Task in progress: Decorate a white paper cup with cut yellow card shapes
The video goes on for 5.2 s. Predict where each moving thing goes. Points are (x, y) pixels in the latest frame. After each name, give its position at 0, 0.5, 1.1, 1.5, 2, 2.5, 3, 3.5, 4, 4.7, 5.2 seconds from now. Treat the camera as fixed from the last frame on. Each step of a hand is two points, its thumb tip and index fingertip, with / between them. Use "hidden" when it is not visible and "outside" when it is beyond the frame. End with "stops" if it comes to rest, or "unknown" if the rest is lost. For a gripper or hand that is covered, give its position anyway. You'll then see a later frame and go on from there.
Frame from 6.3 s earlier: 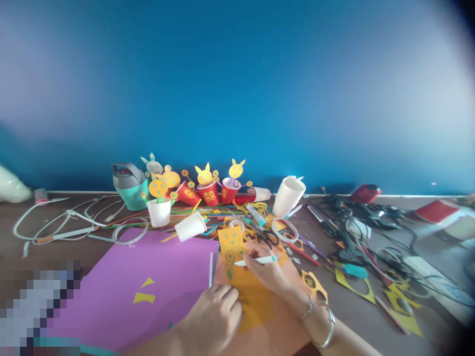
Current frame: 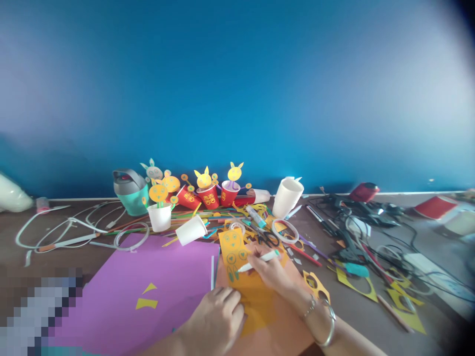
white marker with teal end: (258, 261) (278, 249) (292, 237) (285, 238) (283, 238) (283, 238) (281, 237) (280, 238) (227, 218) (270, 268) (272, 243)
yellow card with teal drawings: (240, 278) (240, 278) (245, 275) (253, 294) (253, 294) (253, 294) (253, 294) (253, 294) (253, 294) (253, 294) (248, 286)
left hand: (240, 313)/(239, 318) (225, 283)/(237, 282) (252, 313)/(258, 298) (222, 247)/(228, 236) (233, 250)/(240, 245) (251, 223)/(252, 224) (254, 230)/(257, 230) (261, 238)/(264, 241) (221, 227)/(223, 222) (246, 279)/(258, 278) (228, 290)/(246, 267)
right hand: (248, 256)/(251, 262) (268, 239)/(271, 249) (288, 227)/(284, 233) (282, 232)/(280, 231) (279, 233)/(277, 234) (277, 232)/(276, 234) (278, 231)/(278, 240) (281, 233)/(278, 242) (270, 236)/(268, 235) (254, 256)/(257, 268) (270, 235)/(265, 245)

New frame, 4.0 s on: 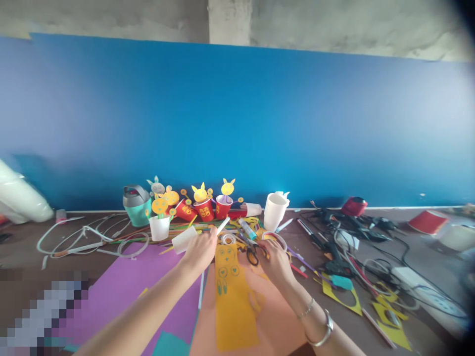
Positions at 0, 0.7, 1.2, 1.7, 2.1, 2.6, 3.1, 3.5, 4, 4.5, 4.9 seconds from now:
white marker with teal end: (219, 229) (253, 274) (256, 252) (250, 257) (252, 261) (253, 260) (253, 259) (256, 254) (246, 261) (247, 260) (244, 264)
yellow card with teal drawings: (234, 295) (234, 295) (231, 289) (225, 283) (225, 275) stops
left hand: (213, 237)/(216, 233) (232, 286)/(243, 286) (216, 299)/(235, 278) (229, 315)/(241, 299) (227, 317)/(241, 292) (224, 320)/(242, 292) (225, 320)/(240, 292) (226, 320)/(243, 293) (224, 313)/(241, 289) stops
right hand: (257, 246)/(256, 246) (239, 262)/(242, 275) (255, 243)/(250, 254) (237, 255)/(244, 264) (242, 259)/(244, 267) (242, 257)/(244, 266) (243, 256)/(247, 264) (245, 249)/(250, 259) (234, 258)/(237, 265) (237, 254)/(242, 262) (236, 261)/(239, 268)

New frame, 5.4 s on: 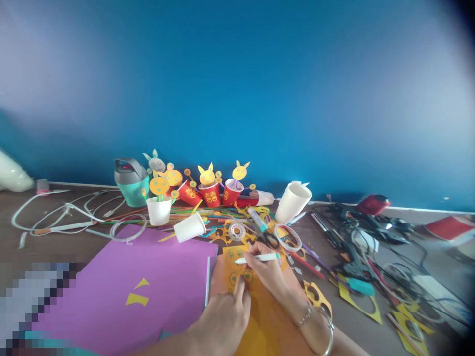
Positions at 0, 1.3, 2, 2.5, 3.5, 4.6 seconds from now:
white marker with teal end: (258, 258) (255, 261) (258, 260) (256, 261) (272, 263) (270, 252)
left hand: (232, 308)/(248, 286) (231, 307)/(246, 286) (233, 308)/(248, 288) (230, 309)/(246, 286) (231, 285)/(237, 253) (219, 254)/(227, 236)
right hand: (247, 255)/(251, 261) (246, 257)/(251, 263) (249, 256)/(252, 262) (247, 256)/(253, 263) (260, 249)/(266, 265) (260, 234)/(264, 243)

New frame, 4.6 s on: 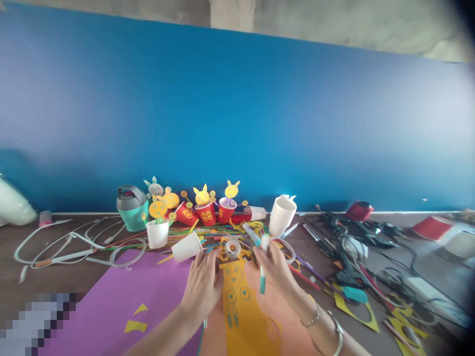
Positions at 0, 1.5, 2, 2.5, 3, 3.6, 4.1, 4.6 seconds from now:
yellow card with teal drawings: (240, 305) (212, 231) (228, 241) (229, 242) (230, 246) (221, 253) (219, 253) (216, 257)
black-handled scissors: (258, 256) (247, 271) (246, 269) (246, 269) (248, 266) (255, 273) (252, 272) (250, 277)
left hand: (217, 272)/(223, 254) (189, 251)/(185, 249) (201, 256)/(198, 251) (202, 255)/(197, 252) (202, 253)/(194, 254) (206, 254)/(195, 257) (204, 259)/(209, 250) (214, 261)/(215, 255)
right hand: (253, 249)/(258, 257) (238, 275)/(239, 275) (235, 275)/(236, 277) (235, 274)/(241, 280) (238, 272)/(241, 274) (241, 275)/(243, 271) (239, 274)/(243, 277) (235, 279)/(239, 281)

